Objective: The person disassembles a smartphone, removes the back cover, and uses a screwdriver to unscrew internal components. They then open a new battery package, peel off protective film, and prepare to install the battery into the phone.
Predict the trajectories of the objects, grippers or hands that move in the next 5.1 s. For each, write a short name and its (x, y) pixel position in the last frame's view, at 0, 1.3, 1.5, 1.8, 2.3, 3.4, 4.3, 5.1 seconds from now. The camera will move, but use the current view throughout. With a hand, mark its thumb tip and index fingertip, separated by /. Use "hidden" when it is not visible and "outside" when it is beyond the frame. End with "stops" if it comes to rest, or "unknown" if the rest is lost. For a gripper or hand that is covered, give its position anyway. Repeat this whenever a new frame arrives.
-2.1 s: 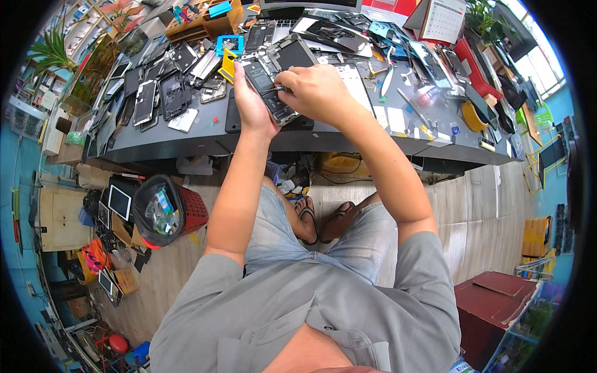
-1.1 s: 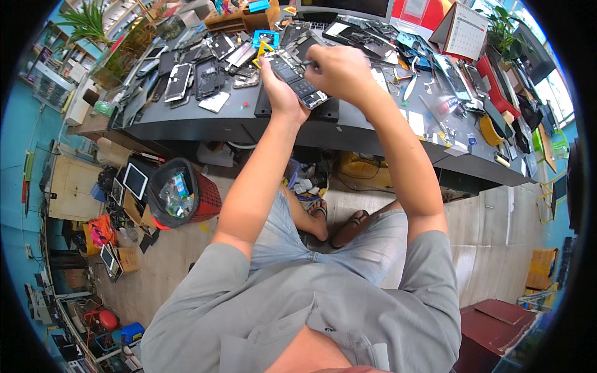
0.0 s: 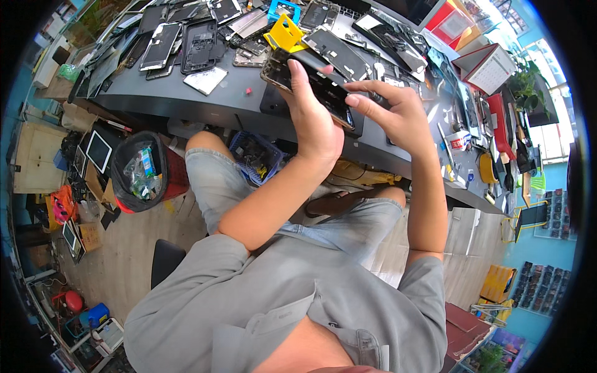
opened smartphone with hinged display: (322, 90) (336, 95) (332, 89) (332, 91) (335, 92) (325, 93) (326, 97) (333, 94)
dark-handled precision screwdriver: hidden (390, 66) (388, 40) (399, 65) (373, 77) (362, 76) (348, 68) (400, 91)
left hand: (282, 66)/(310, 64) (309, 77)/(306, 30) (314, 63)/(318, 37) (313, 62)/(319, 37) (321, 82)/(327, 39) (314, 82)/(326, 31) (311, 80)/(323, 34) (313, 81)/(324, 37)
right hand: (351, 102)/(353, 89) (371, 74)/(373, 69) (388, 45)/(382, 32) (407, 77)/(421, 58) (370, 78)/(382, 64) (345, 76)/(374, 48) (334, 79)/(342, 55) (378, 94)/(399, 80)

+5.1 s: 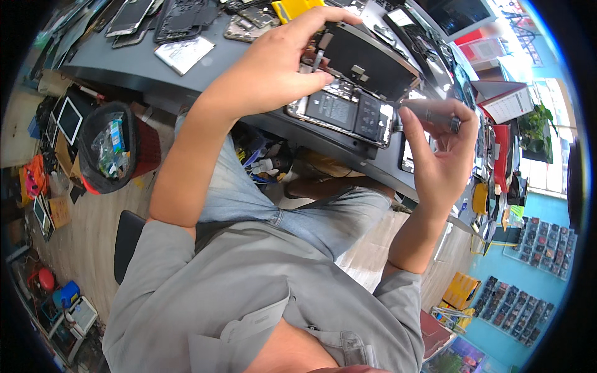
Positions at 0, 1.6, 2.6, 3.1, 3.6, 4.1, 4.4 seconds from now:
dark-handled precision screwdriver: (432, 116) hidden (385, 112) (383, 106) (377, 85) (369, 67) (370, 67)
right hand: (405, 112)/(434, 103) (404, 148)/(392, 118) (365, 109)/(377, 97) (364, 104)/(376, 93) (355, 85)/(370, 77) (348, 79)/(355, 63) (349, 77)/(356, 61)

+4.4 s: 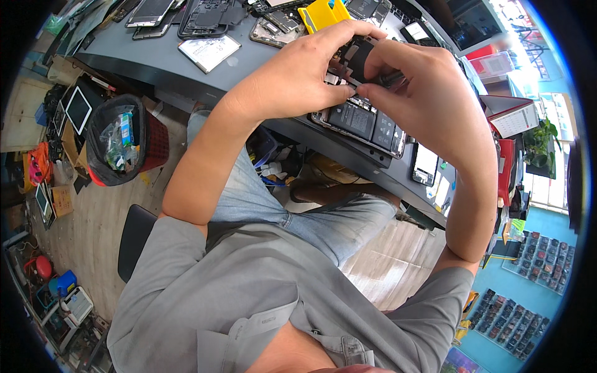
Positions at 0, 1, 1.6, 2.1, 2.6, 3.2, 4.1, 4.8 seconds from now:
dark-handled precision screwdriver: (392, 80) (390, 81) (390, 84) (391, 82) (385, 91) (424, 117) (419, 130) (397, 111)
left hand: (354, 89)/(382, 39) (355, 90)/(383, 38) (353, 88)/(381, 37) (352, 87)/(378, 37) (352, 87)/(383, 37) (351, 84)/(382, 37) (344, 69)/(380, 42) (354, 55)/(381, 44)
right hand: (371, 88)/(378, 73) (374, 88)/(381, 75) (374, 90)/(384, 77) (371, 95)/(368, 62) (377, 101)/(381, 79) (412, 124)/(417, 104) (399, 128)/(408, 115) (376, 107)/(386, 96)

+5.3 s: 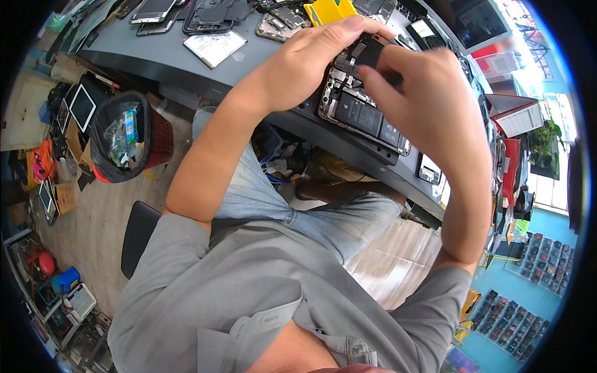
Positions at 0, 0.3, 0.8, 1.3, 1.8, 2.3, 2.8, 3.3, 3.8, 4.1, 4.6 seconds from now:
opened smartphone with hinged display: (362, 106) (367, 105) (364, 104) (373, 102) (376, 105) (367, 99) (351, 99) (348, 98) (349, 100) (356, 109) (355, 107)
dark-handled precision screwdriver: (392, 79) (390, 68) (391, 83) (433, 128) (439, 156) (406, 114) (402, 112) (402, 108) (402, 105) (394, 79) (380, 81)
left hand: (355, 24)/(389, 42) (350, 10)/(388, 39) (349, 11)/(391, 41) (352, 10)/(394, 46) outside/(390, 36) (366, 57)/(390, 47) (358, 27)/(395, 56) (353, 21)/(395, 51) (354, 17)/(395, 54) (348, 12)/(387, 55) (340, 3)/(394, 48)
right hand: (376, 78)/(384, 71) (369, 78)/(367, 57) (378, 84)/(384, 68) (420, 131)/(429, 116) (428, 154)/(438, 144) (388, 113)/(397, 101) (385, 113)/(397, 102) (385, 111)/(396, 98) (382, 106)/(390, 91) (367, 82)/(370, 68) (366, 92)/(367, 63)

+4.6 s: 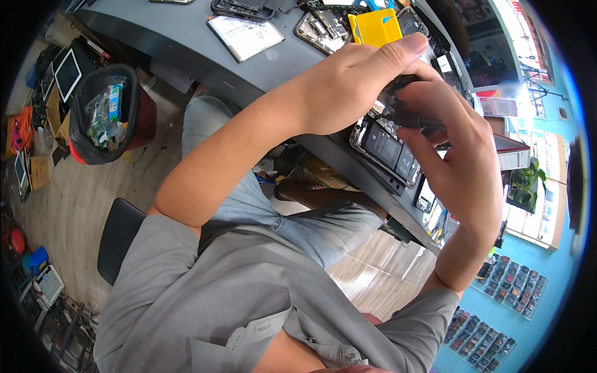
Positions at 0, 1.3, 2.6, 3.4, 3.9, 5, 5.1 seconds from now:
opened smartphone with hinged display: (387, 142) (402, 137) (394, 124) (389, 122) (399, 137) (390, 123) (389, 122)
dark-handled precision screwdriver: (415, 120) (440, 184) (386, 146) (385, 149) (427, 183) (407, 143) (405, 142)
left hand: (415, 40)/(432, 89) (404, 12)/(419, 70) (415, 26)/(433, 81) (404, 27)/(426, 78) (411, 80)/(419, 90) (403, 84)/(417, 65) (402, 85)/(415, 65)
right hand: (398, 127)/(406, 99) (430, 183)/(439, 172) (395, 147)/(393, 127) (397, 144)/(401, 139) (417, 174)/(427, 164) (392, 139)/(397, 129) (391, 139)/(395, 128)

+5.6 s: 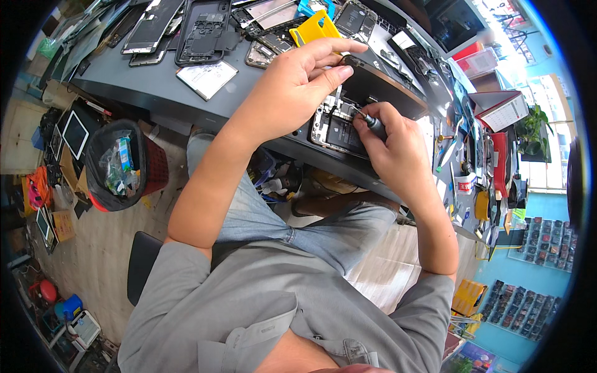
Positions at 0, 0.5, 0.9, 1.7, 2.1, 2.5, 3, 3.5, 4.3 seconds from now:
dark-handled precision screwdriver: (373, 124) (376, 128) (375, 121) (365, 130) (359, 143) (390, 143) (382, 150) (381, 151) (389, 145)
right hand: (359, 126)/(365, 117) (360, 128)/(365, 119) (359, 122)/(368, 116) (378, 127)/(358, 114) (369, 129)/(362, 116) (388, 140)/(379, 122) (393, 146)/(374, 122) (392, 142)/(378, 125) (373, 144)/(368, 125)

